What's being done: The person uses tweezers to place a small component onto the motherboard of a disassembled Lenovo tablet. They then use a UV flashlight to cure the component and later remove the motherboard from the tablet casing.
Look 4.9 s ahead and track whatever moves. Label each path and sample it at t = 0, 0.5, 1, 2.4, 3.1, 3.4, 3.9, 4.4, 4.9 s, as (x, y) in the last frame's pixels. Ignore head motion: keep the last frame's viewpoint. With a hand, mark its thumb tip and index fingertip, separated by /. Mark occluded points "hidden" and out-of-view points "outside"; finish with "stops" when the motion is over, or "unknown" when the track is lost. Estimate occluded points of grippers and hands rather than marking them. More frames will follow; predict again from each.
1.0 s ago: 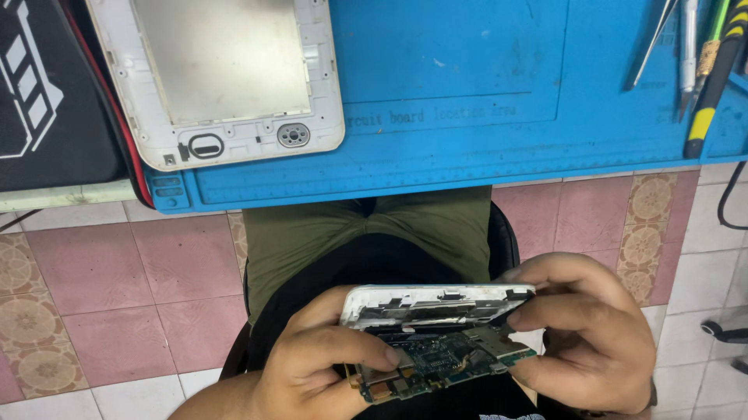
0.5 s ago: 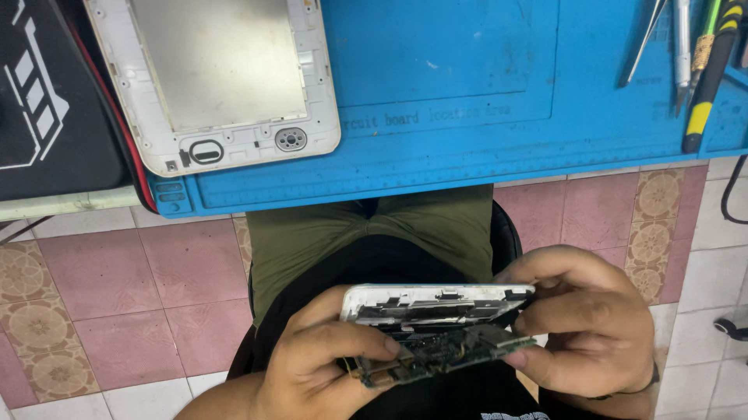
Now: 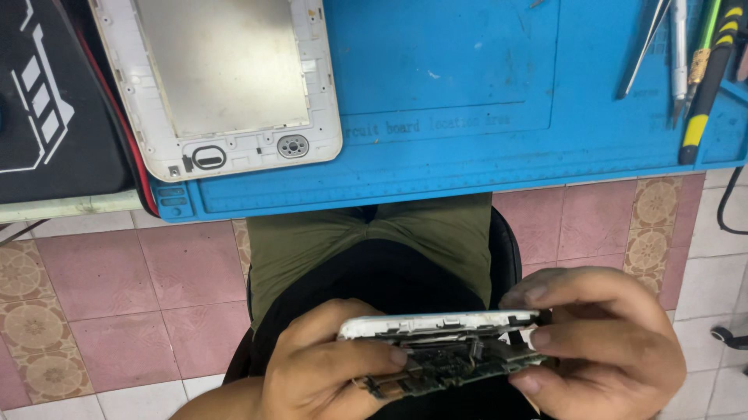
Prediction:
white tablet with screen: (439, 328) (442, 339) (433, 345) (435, 353) (448, 378) (456, 380) (461, 384) (461, 390) (467, 386)
green tablet motherboard: (450, 370) (459, 383) (462, 384) (463, 385) hidden hidden hidden hidden hidden
left hand: (404, 381)/(396, 351) (400, 392)/(410, 371) (411, 400)/(415, 377) (403, 400)/(412, 384) (367, 403)/(408, 368) (407, 402)/(418, 369) (386, 404)/(418, 372) (384, 412)/(414, 375) (397, 418)/(419, 363)
right hand: (514, 369)/(544, 330) (501, 407)/(498, 356) (516, 398)/(506, 373) (520, 403)/(508, 383) (584, 404)/(576, 379) (600, 400)/(590, 375) outside/(613, 397) outside/(621, 410) outside/(621, 375)

